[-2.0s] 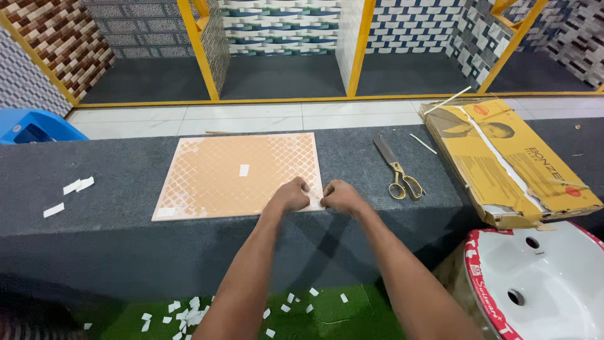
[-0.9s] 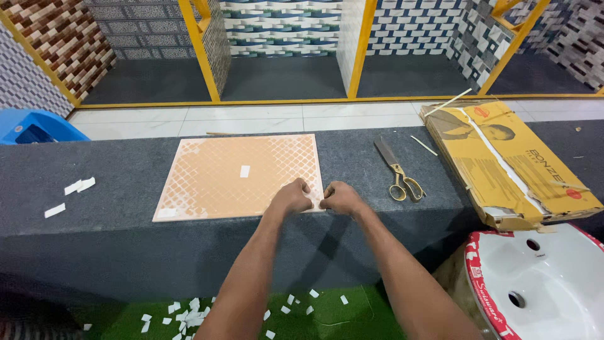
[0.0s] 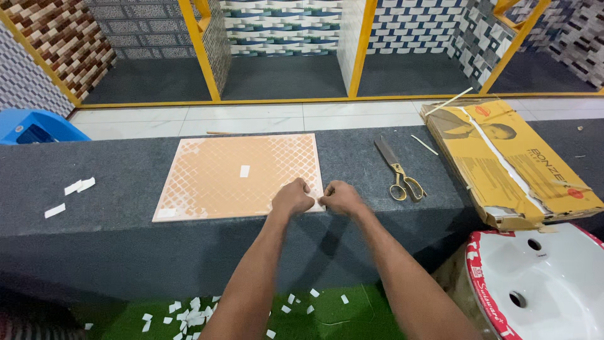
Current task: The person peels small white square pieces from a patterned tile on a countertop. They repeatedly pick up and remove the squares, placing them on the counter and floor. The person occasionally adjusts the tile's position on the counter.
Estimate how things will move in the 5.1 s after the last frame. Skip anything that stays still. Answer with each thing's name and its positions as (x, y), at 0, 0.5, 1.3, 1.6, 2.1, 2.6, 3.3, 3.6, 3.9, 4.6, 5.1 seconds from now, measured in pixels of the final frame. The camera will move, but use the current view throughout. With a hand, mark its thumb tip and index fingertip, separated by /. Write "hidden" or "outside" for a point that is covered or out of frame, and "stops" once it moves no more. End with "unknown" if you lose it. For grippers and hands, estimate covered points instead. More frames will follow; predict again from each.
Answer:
peach patterned ceramic tile: (243, 177) (243, 177) (245, 175) (244, 174) (244, 173) (247, 171) (250, 172) (251, 173) (253, 172) stops
left hand: (314, 203)/(307, 195) (316, 207)/(307, 194) (307, 210)/(306, 196) (292, 189)/(290, 180) (263, 182)/(246, 168) (262, 182)/(250, 168) (269, 190)/(253, 173) (272, 186)/(254, 174) (275, 183)/(255, 173) (265, 188)/(255, 171) (251, 187)/(249, 168)
right hand: (319, 202)/(326, 199) (316, 206)/(325, 198) (323, 208)/(323, 201) (306, 193)/(318, 185) (266, 187)/(274, 171) (265, 188)/(277, 175) (285, 182)/(285, 168) (283, 183)/(285, 171) (281, 183)/(286, 171) (274, 187)/(278, 177) (250, 194)/(260, 181)

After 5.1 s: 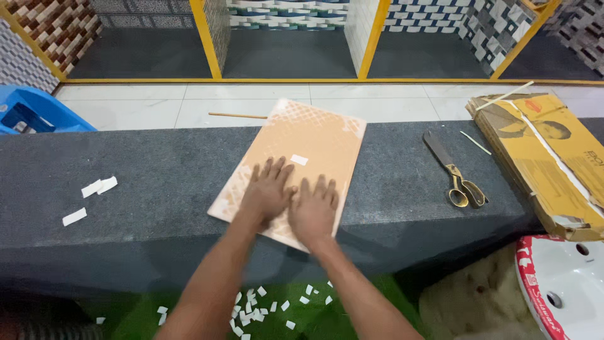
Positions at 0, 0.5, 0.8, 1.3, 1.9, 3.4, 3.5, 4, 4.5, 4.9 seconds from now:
left hand: (295, 188)/(291, 166) (308, 185)/(291, 168) (292, 185)/(287, 165) (302, 181)/(287, 165) (292, 183)/(289, 165) (279, 189)/(278, 166) (268, 188)/(266, 163) (155, 193)/(155, 169) (86, 207)/(82, 189) (103, 202)/(109, 188)
right hand: (297, 197)/(305, 181) (310, 182)/(308, 168) (294, 185)/(301, 173) (305, 175)/(301, 161) (296, 180)/(303, 165) (285, 184)/(290, 168) (272, 181)/(276, 166) (160, 186)/(165, 168) (113, 198)/(115, 180) (116, 189)/(125, 178)

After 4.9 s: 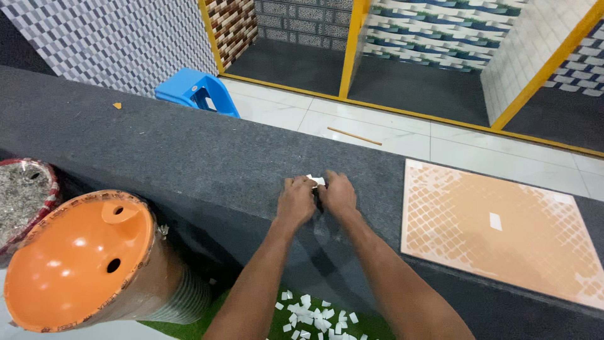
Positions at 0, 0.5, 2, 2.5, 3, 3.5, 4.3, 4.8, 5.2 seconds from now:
small white adhesive tape piece: (318, 180) (314, 181) (349, 187) (327, 198) (313, 222) (279, 245) (257, 240) (267, 231) (328, 196)
small white adhesive tape piece: (319, 182) (315, 183) (345, 192) (332, 206) (326, 204) (321, 203) stops
left hand: (310, 195)/(314, 184) (309, 200)/(309, 182) (327, 194)/(322, 183) (325, 199)/(324, 197) (316, 228)/(317, 227) (279, 247)/(285, 246) (215, 280)/(228, 288) (257, 232)/(269, 234) (328, 190)/(333, 205)
right hand: (319, 187)/(325, 178) (312, 187)/(319, 182) (353, 185)/(352, 180) (334, 197)/(330, 189) (313, 217)/(306, 213) (283, 235)/(278, 234) (272, 234)/(266, 233) (278, 220)/(274, 220) (337, 190)/(334, 190)

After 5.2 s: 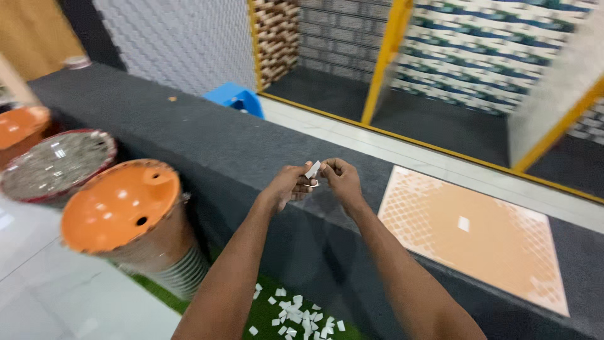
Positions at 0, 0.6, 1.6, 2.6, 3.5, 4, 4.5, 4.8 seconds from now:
small white adhesive tape piece: (313, 169) (397, 195) (399, 223) (389, 234) stops
left hand: (311, 161)/(316, 176) (391, 193)/(387, 199) (399, 225)/(392, 220) (380, 228)/(376, 224) (383, 233)/(375, 226) (377, 234)/(375, 225) (377, 226)/(377, 227) (386, 232)/(375, 230)
right hand: (322, 166)/(320, 168) (403, 196)/(406, 194) (400, 234)/(401, 223) (391, 243)/(393, 232) (382, 232)/(394, 228) (393, 241)/(394, 229) (391, 235)/(396, 228) (388, 234)/(396, 230)

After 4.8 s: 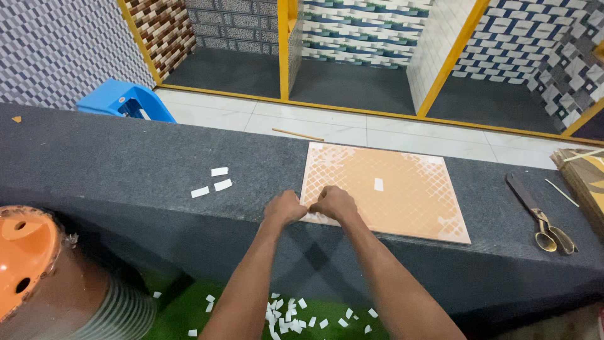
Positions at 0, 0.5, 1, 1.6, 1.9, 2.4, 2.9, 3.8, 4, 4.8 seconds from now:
left hand: (308, 210)/(299, 210) (309, 215)/(295, 204) (297, 210)/(299, 208) (307, 214)/(295, 196) (307, 214)/(294, 200) (301, 211)/(300, 207) (304, 216)/(299, 209) (297, 210)/(299, 211) (310, 211)/(298, 203) (309, 215)/(296, 199)
right hand: (310, 211)/(317, 205) (311, 215)/(319, 202) (316, 210)/(318, 204) (308, 212)/(319, 205) (308, 214)/(319, 205) (314, 211)/(318, 208) (310, 217)/(321, 215) (317, 210)/(320, 209) (314, 210)/(321, 213) (319, 213)/(325, 216)

